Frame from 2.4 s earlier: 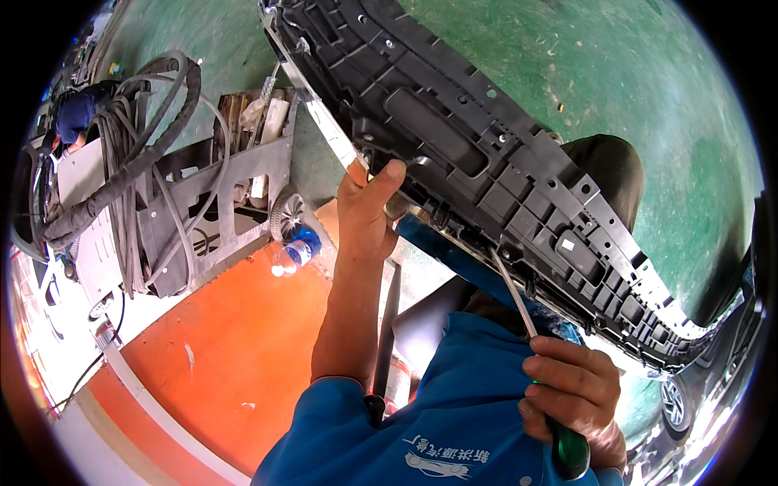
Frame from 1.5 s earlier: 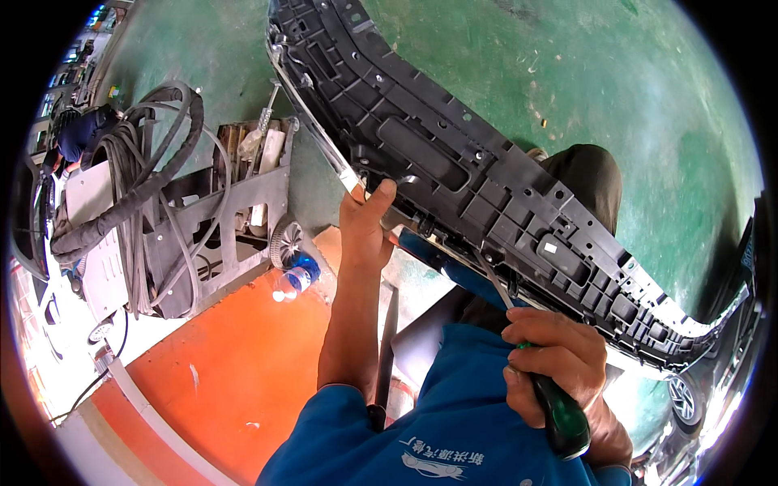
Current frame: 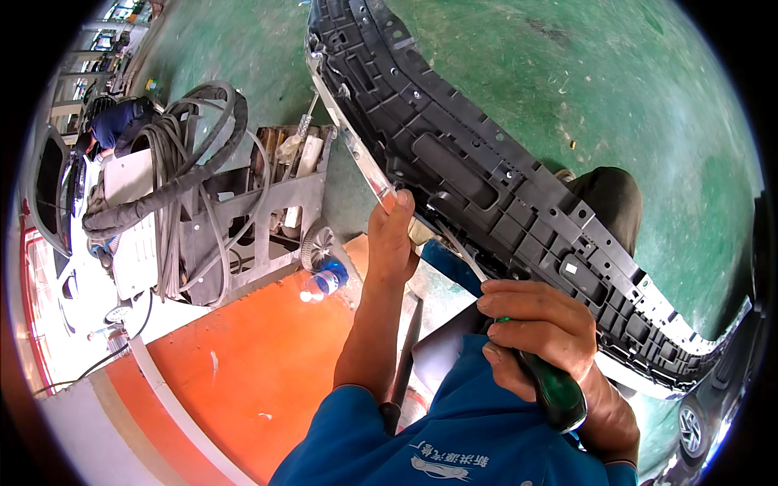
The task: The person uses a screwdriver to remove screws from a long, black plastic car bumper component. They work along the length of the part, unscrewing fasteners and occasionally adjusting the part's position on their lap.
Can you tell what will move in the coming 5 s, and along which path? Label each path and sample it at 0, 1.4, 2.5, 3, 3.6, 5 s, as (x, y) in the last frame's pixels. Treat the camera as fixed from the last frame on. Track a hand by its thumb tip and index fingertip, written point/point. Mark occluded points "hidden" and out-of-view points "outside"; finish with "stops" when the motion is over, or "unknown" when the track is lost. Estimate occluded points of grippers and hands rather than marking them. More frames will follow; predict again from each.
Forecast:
long black plastic bumper component: (511, 219) (639, 328) (652, 348) (663, 361) (664, 361) (672, 373)
green-handled screwdriver: (501, 313) (703, 401) (637, 407) (644, 417) stops
left hand: (401, 191)/(418, 184) (342, 150)/(357, 135) unknown
right hand: (489, 340)/(498, 332) (701, 392)/(695, 394) (650, 400)/(646, 401) (656, 409)/(655, 409) stops

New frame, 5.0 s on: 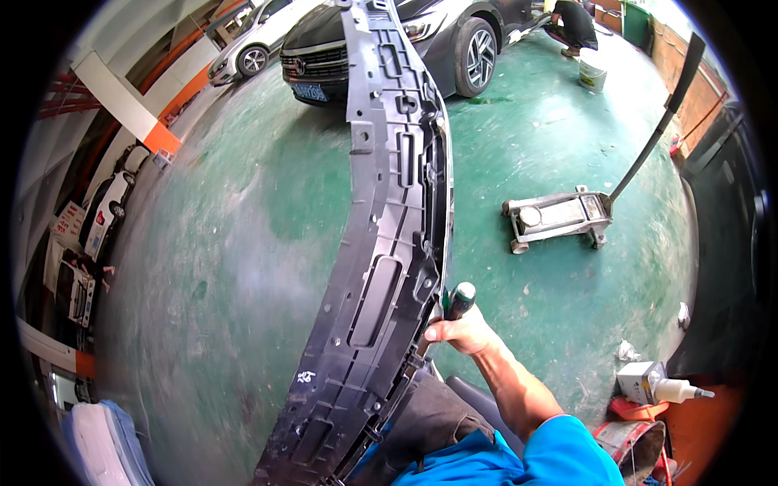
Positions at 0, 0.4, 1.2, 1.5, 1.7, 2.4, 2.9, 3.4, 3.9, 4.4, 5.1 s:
long black plastic bumper component: (353, 371) (348, 375) (376, 372) (375, 378) (374, 373) (391, 361) (388, 358) (381, 357) stops
green-handled screwdriver: (447, 318) (451, 317) (461, 327) (457, 324) (459, 324) (563, 246) (518, 278) (512, 275) (480, 274) (512, 216) (512, 221)
right hand: (426, 335)/(429, 310) (429, 337)/(426, 307) (440, 341)/(446, 331) (440, 341)/(444, 329) (438, 342)/(444, 330) (631, 263)/(629, 245) (539, 309)/(543, 292) (536, 300)/(540, 288) (475, 307)/(482, 297) (558, 223)/(558, 206) (557, 225)/(557, 208)

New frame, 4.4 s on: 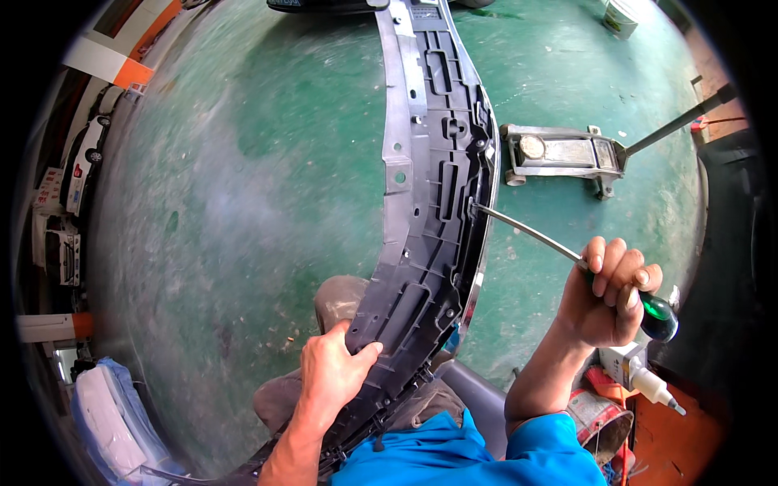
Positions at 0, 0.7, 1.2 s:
green-handled screwdriver: (582, 262) (580, 268) (564, 290)
right hand: (632, 302)/(641, 285) (629, 301)/(638, 284) (581, 331)/(590, 312)

